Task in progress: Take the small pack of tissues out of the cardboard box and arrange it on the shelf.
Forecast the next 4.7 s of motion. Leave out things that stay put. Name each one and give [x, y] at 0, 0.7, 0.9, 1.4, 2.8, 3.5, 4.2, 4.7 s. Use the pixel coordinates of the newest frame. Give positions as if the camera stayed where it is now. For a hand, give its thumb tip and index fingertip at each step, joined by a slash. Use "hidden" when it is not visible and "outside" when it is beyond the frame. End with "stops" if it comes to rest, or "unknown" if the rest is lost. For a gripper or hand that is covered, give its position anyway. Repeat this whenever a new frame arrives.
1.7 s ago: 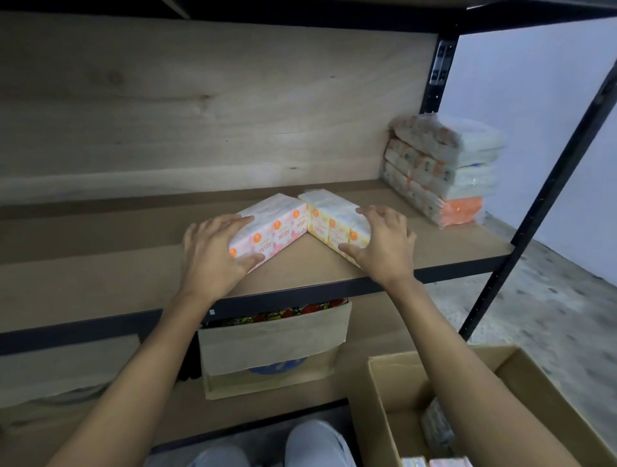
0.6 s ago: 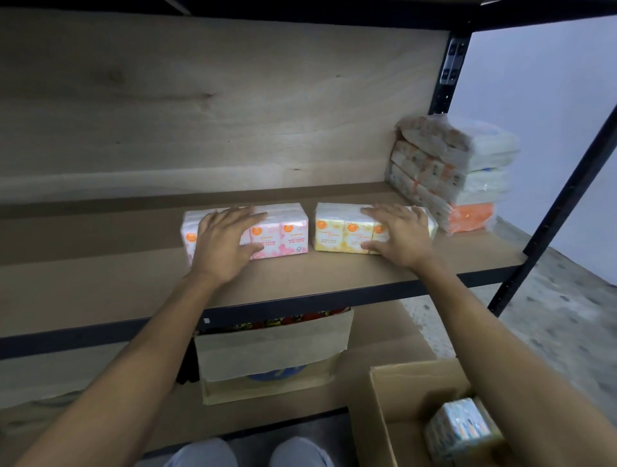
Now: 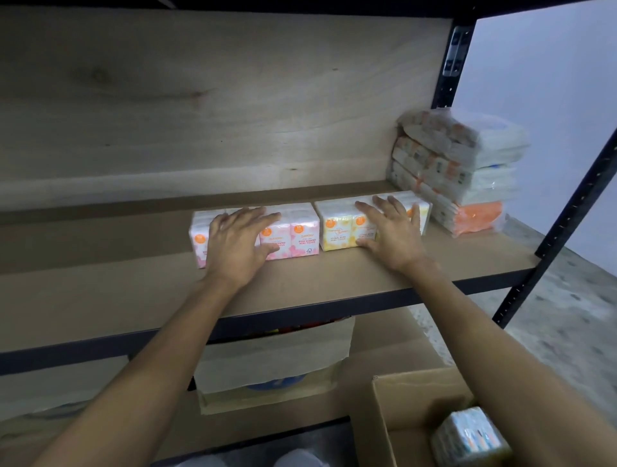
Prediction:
pink tissue pack: [256, 235] [272, 210] [272, 208] [274, 194] [272, 185] stops
yellow tissue pack: [372, 221] [373, 198] [369, 196] [365, 182] [361, 177] stops
left hand: [274, 244]/[273, 214] [294, 215]/[292, 191] [296, 214]/[293, 190] [296, 200]/[292, 176] [295, 191]/[290, 162] [303, 201]/[297, 173] [407, 312]/[397, 269] [483, 428]/[472, 385]
right hand: [359, 235]/[360, 197] [361, 211]/[365, 178] [361, 208]/[361, 176] [353, 193]/[356, 163] [350, 187]/[354, 159] [347, 208]/[349, 187] [417, 319]/[427, 289] [497, 434]/[508, 414]

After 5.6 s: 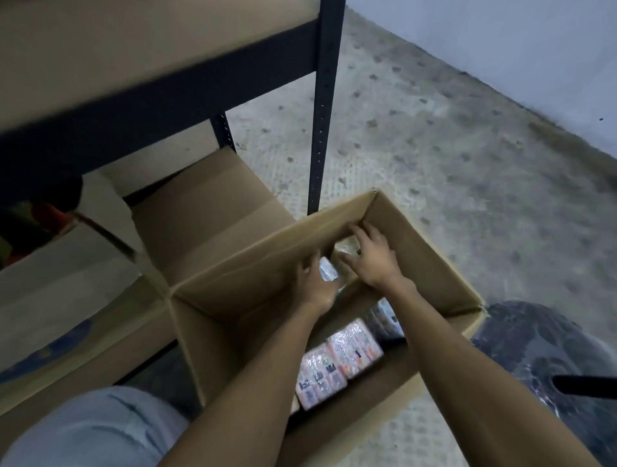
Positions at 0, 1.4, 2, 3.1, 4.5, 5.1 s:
blue tissue pack: [327, 272] [269, 304] hidden hidden outside outside
yellow tissue pack: [347, 252] [351, 284] hidden outside outside outside
left hand: [347, 275]/[315, 250] [274, 317]/[259, 277] unknown
right hand: [339, 252]/[351, 222] [349, 280]/[369, 240] unknown

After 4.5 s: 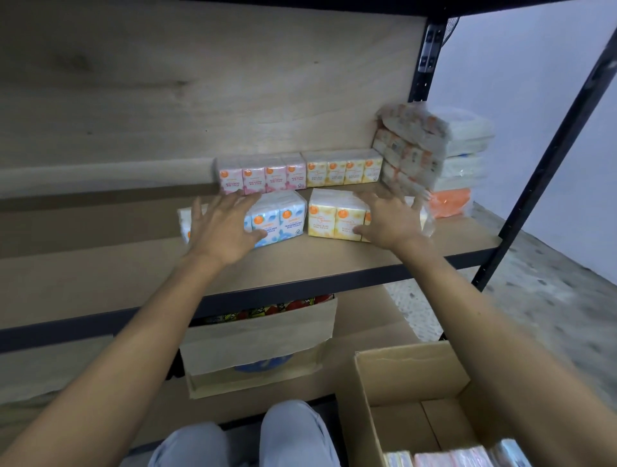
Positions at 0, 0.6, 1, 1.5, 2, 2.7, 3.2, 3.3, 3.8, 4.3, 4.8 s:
blue tissue pack: [246, 221] [249, 214] [262, 201] [264, 193] stops
yellow tissue pack: [366, 216] [363, 206] [361, 191] [357, 185] stops
left hand: [262, 228]/[256, 187] [260, 221]/[258, 192] [273, 203]/[272, 177] [275, 196]/[274, 170] [275, 196]/[273, 169] [276, 194]/[275, 166] [278, 198]/[277, 169] [282, 204]/[282, 178] [342, 235]/[332, 207] [433, 342]/[424, 306] [429, 446]/[416, 401]
right hand: [356, 224]/[358, 187] [358, 217]/[353, 184] [355, 202]/[353, 172] [352, 194]/[348, 165] [349, 190]/[345, 162] [349, 190]/[345, 161] [352, 189]/[354, 165] [351, 196]/[352, 172] [364, 241]/[371, 221] [427, 337]/[434, 313] [422, 455]/[427, 416]

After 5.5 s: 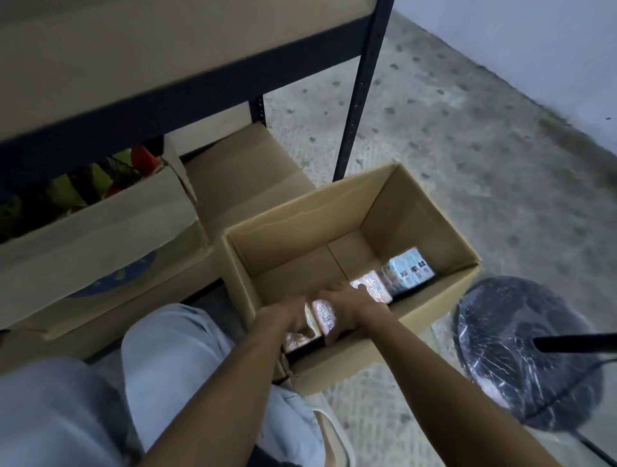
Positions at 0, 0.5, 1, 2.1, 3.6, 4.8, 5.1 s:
yellow tissue pack: [300, 329] [304, 324] [286, 300] hidden outside outside outside
pink tissue pack: [329, 315] [336, 302] [336, 280] hidden outside outside outside
left hand: [316, 333]/[311, 305] [313, 327]/[311, 304] [303, 302]/[303, 270] unknown
right hand: [329, 345]/[315, 296] [333, 327]/[328, 286] [333, 305]/[334, 259] unknown

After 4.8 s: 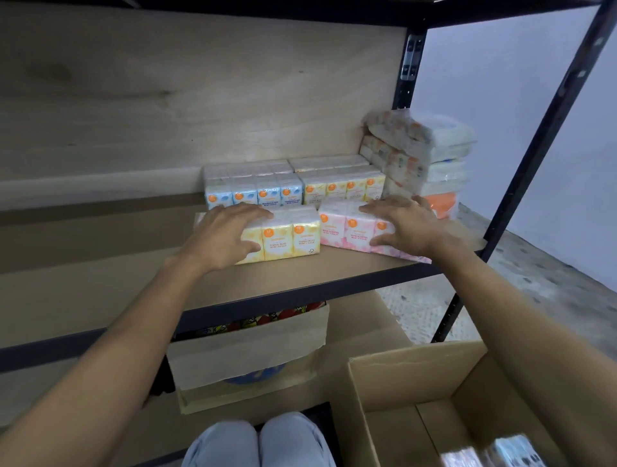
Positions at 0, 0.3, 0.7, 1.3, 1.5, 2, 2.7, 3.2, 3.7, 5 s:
yellow tissue pack: [260, 234] [258, 234] [258, 231] [255, 224] [255, 221] [255, 217] [256, 217] [257, 214] [257, 205] [257, 205]
pink tissue pack: [372, 229] [375, 223] [372, 221] [361, 212] [360, 209] [358, 203] stops
left hand: [262, 245]/[271, 210] [270, 240]/[270, 207] [269, 237]/[269, 206] [268, 227]/[268, 199] [269, 224]/[269, 197] [269, 216]/[270, 192] [271, 217]/[272, 190] [270, 217]/[270, 186] [331, 252]/[325, 226] [475, 442]/[460, 413]
right hand: [370, 240]/[362, 204] [360, 241]/[362, 197] [359, 235]/[358, 196] [350, 224]/[347, 188] [349, 221]/[346, 186] [347, 215]/[342, 184] [345, 216]/[342, 181] [349, 211]/[349, 185] [362, 246]/[365, 232] [484, 432]/[489, 408]

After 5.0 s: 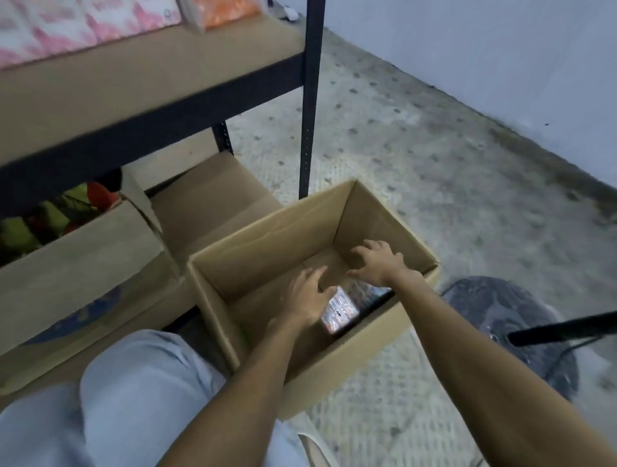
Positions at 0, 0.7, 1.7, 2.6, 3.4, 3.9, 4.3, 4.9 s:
pink tissue pack: [337, 310] [335, 315] [270, 294] hidden outside outside outside outside
blue tissue pack: [369, 290] [363, 291] [352, 274] hidden outside outside [5, 6] outside
left hand: [336, 285]/[324, 263] [346, 311]/[321, 299] [287, 283]/[284, 261] unknown
right hand: [347, 270]/[352, 246] [354, 294]/[355, 274] [344, 272]/[343, 252] unknown

